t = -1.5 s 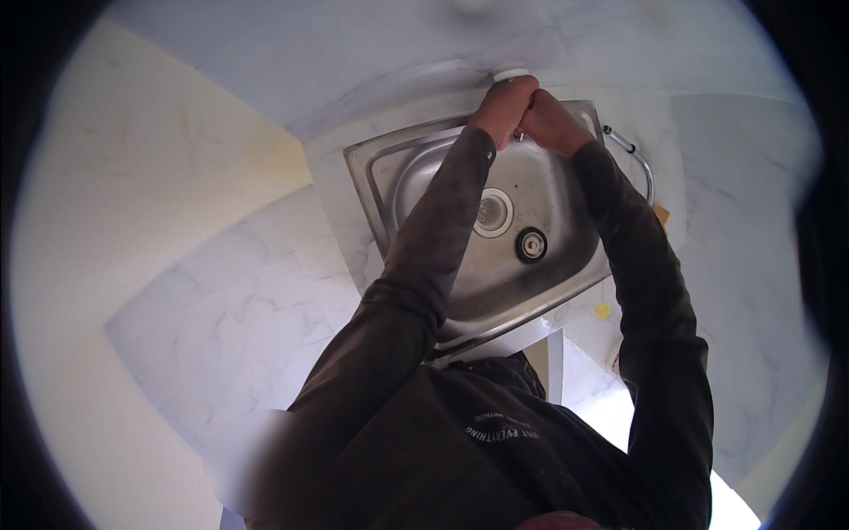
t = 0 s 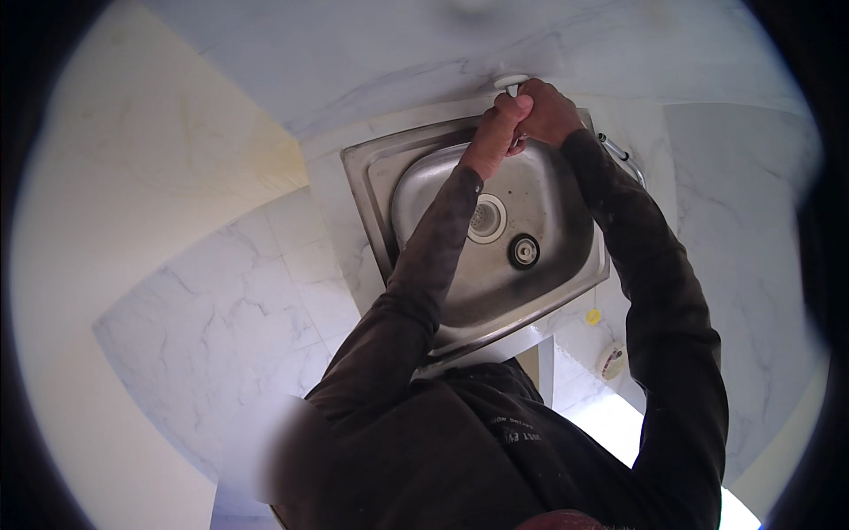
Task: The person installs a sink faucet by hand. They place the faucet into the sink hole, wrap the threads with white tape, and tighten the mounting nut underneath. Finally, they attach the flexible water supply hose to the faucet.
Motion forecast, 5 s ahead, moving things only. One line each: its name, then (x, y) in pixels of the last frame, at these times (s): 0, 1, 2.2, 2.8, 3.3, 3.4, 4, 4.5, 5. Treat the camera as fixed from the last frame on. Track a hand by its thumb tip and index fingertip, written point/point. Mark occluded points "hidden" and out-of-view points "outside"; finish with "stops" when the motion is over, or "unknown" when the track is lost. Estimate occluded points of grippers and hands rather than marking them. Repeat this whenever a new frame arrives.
chrome faucet valve body: (513, 110) (490, 111) (496, 117) hidden hidden hidden hidden (506, 105) (514, 120)
left hand: (522, 92)/(523, 120) (463, 79)/(480, 111) (417, 96)/(435, 130) (446, 98)/(471, 112) (491, 86)/(522, 97) (502, 82)/(539, 93) (519, 81)/(532, 93) (496, 82)/(518, 93) (526, 78)/(562, 98)
right hand: (506, 116)/(518, 103) (475, 99)/(483, 111) (498, 96)/(475, 115) (493, 107)/(517, 99) (500, 101)/(516, 106) (502, 101)/(519, 106) (496, 106)/(502, 113) (494, 111)/(489, 106) (499, 123)/(526, 110)

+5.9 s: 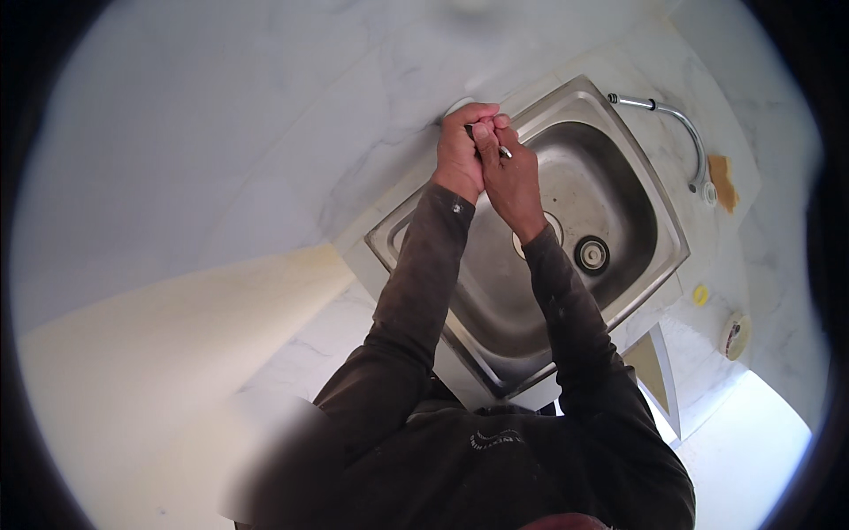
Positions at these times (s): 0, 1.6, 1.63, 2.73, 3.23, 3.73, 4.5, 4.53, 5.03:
yellow sponge: (723, 183) (723, 183) (723, 183) (737, 152) (548, 168) (530, 174) (526, 209) (528, 203) (536, 210)
left hand: (486, 106)/(487, 118) (428, 117)/(471, 110) (430, 114)/(472, 109) (439, 279)/(460, 258) (496, 340)/(502, 305) (503, 315)/(503, 296) (490, 323)/(488, 303) (495, 312)/(494, 292) (535, 243)/(524, 227)
right hand: (479, 130)/(483, 134) (637, 462)/(639, 460) (636, 467)/(639, 466) (721, 155)/(726, 145) (557, 178)/(548, 163) (534, 190)/(531, 173) (528, 203)/(515, 193) (530, 196)/(514, 187) (529, 193)/(520, 197)

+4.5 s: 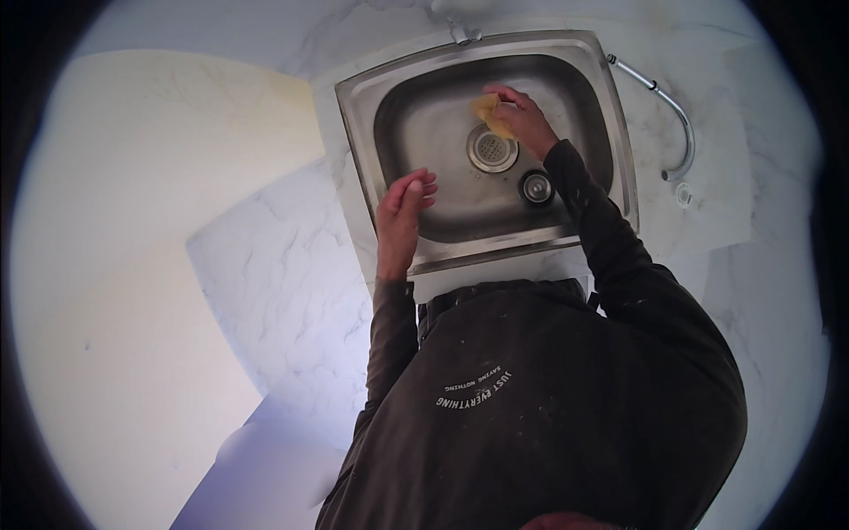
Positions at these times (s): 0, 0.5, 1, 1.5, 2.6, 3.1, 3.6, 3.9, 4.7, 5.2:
yellow sponge: (494, 115) (498, 123) (521, 106) (340, 107) (541, 143) stops
curved chrome faucet spout: (681, 110) (681, 110) (681, 110) (681, 110) (681, 110) (678, 118) (689, 50) (678, 16) outside outside
left hand: (415, 181)/(424, 169) (479, 141)/(477, 127) (436, 155)/(439, 146) (483, 196)/(486, 181) (428, 81)/(435, 81) (432, 33)/(443, 42) (449, 55)/(441, 59) (497, 39)/(454, 37) (469, 38)/(443, 30) (474, 38)/(441, 28)
right hand: (496, 108)/(486, 98) (494, 103)/(487, 107) (509, 100)/(502, 110) (355, 111)/(337, 109) (629, 107)/(633, 93) (686, 155)/(698, 156) (728, 88)/(735, 89) (723, 59)/(729, 59) (718, 47)/(725, 41) (723, 32)/(734, 25)

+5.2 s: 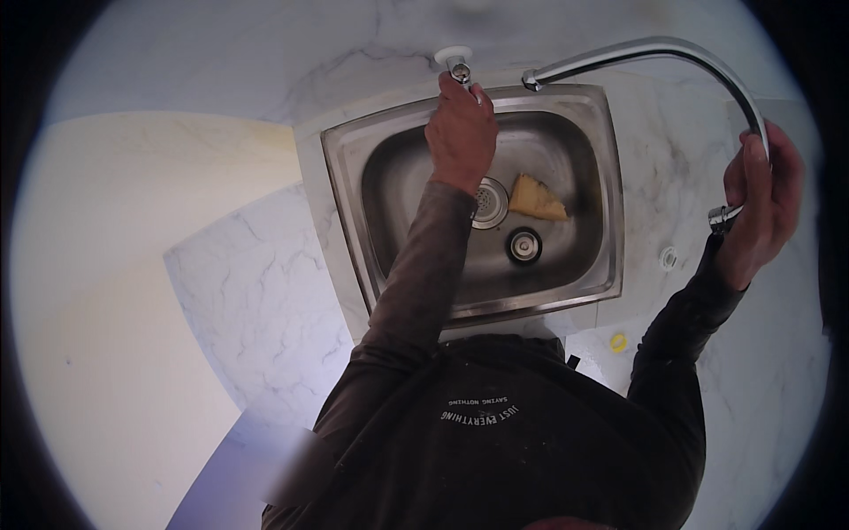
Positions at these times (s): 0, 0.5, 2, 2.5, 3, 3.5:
curved chrome faucet spout: (690, 50) outside outside outside (616, 149) (588, 116)
left hand: (481, 93)/(448, 78) (429, 84)/(433, 63) (486, 87)/(476, 66) (486, 87)/(475, 67) (437, 83)/(432, 62) (668, 65)/outside
right hand: (750, 132)/(761, 120) (678, 45)/(689, 22) outside outside outside outside

